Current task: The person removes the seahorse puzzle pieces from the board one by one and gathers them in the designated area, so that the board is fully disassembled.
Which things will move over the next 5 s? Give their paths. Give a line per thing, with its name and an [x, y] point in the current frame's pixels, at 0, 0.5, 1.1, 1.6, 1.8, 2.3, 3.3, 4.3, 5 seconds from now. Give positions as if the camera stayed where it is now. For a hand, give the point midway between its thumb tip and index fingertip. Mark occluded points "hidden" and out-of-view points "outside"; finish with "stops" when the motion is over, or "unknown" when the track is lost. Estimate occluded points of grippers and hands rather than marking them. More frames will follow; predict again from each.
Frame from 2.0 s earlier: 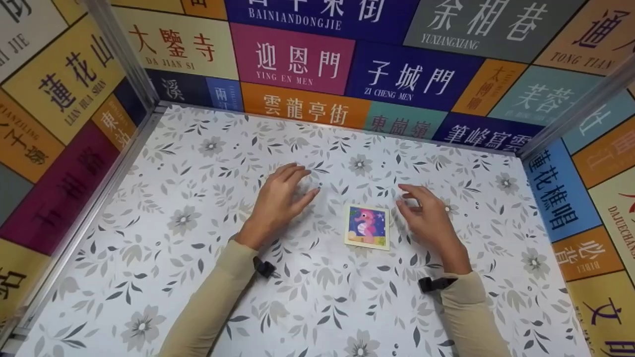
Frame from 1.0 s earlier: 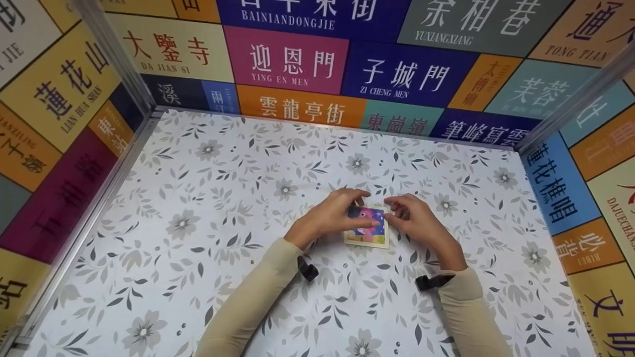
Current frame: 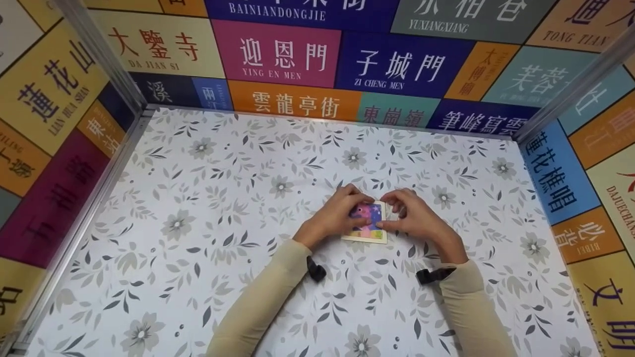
left hand: [378, 206] [379, 208] [382, 207] [381, 205] [381, 205] [383, 202] [386, 204] [389, 206] [394, 203]

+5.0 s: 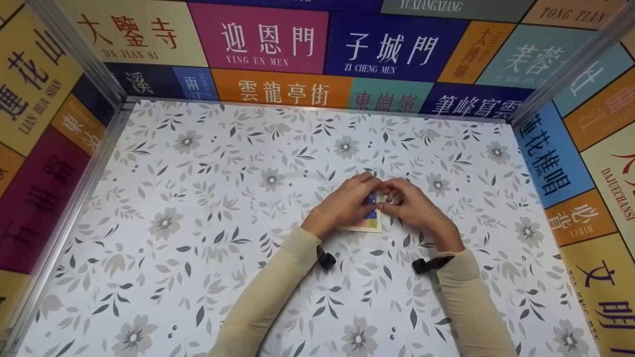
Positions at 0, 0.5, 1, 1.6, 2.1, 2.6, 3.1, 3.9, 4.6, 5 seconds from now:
blue starry corner puzzle piece: [371, 199] [371, 199] [370, 198] [361, 193] [328, 189] [325, 190] stops
left hand: [388, 192] [377, 194] [376, 194] [368, 187] [335, 184] [330, 184] [330, 184] [340, 181] [370, 194] [370, 195]

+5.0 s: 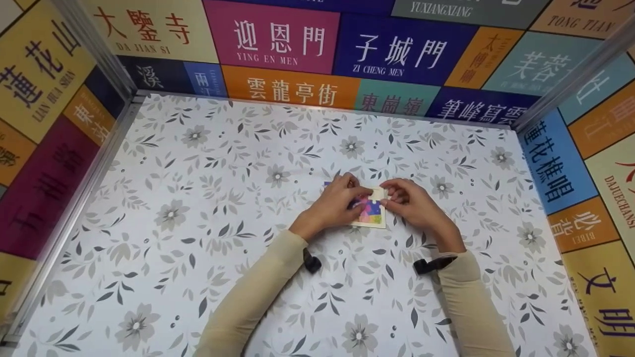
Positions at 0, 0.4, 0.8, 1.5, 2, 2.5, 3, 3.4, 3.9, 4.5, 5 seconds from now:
pink seahorse head puzzle piece: [363, 197] [363, 197] [363, 197] [364, 195] [364, 195] [364, 196] [354, 189] [331, 184] [313, 185] stops
left hand: [374, 194] [375, 194] [376, 195] [373, 190] [373, 191] [372, 192] [364, 184] [339, 179] [322, 179] stops

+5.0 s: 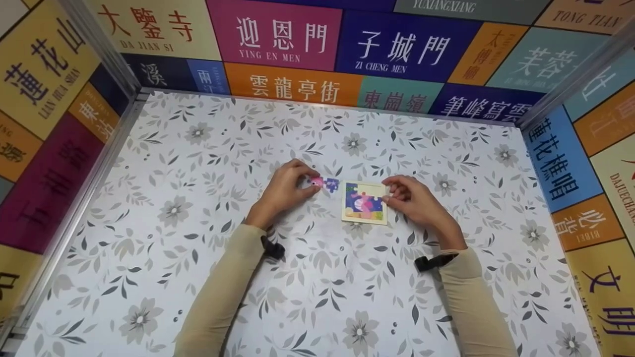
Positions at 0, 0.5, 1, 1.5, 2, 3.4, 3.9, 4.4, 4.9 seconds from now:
left hand: [325, 178] [326, 178] [344, 180] [362, 186] stops

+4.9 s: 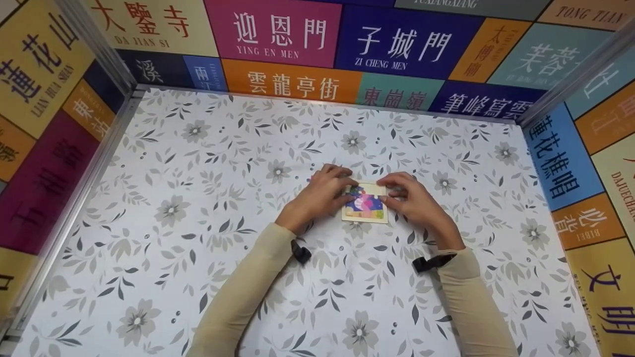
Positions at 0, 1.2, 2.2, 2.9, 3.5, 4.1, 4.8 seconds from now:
green and blue corner puzzle piece: [352, 188] [338, 183] [297, 178] [301, 180] [301, 180] [301, 179] hidden
left hand: [363, 186] [344, 179] [301, 172] [305, 175] [305, 175] [305, 174] [342, 183]

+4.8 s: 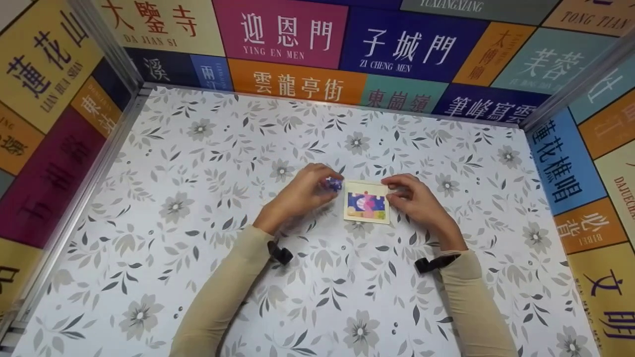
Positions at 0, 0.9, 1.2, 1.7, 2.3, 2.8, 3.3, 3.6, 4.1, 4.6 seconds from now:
left hand: [345, 183] [380, 196] stops

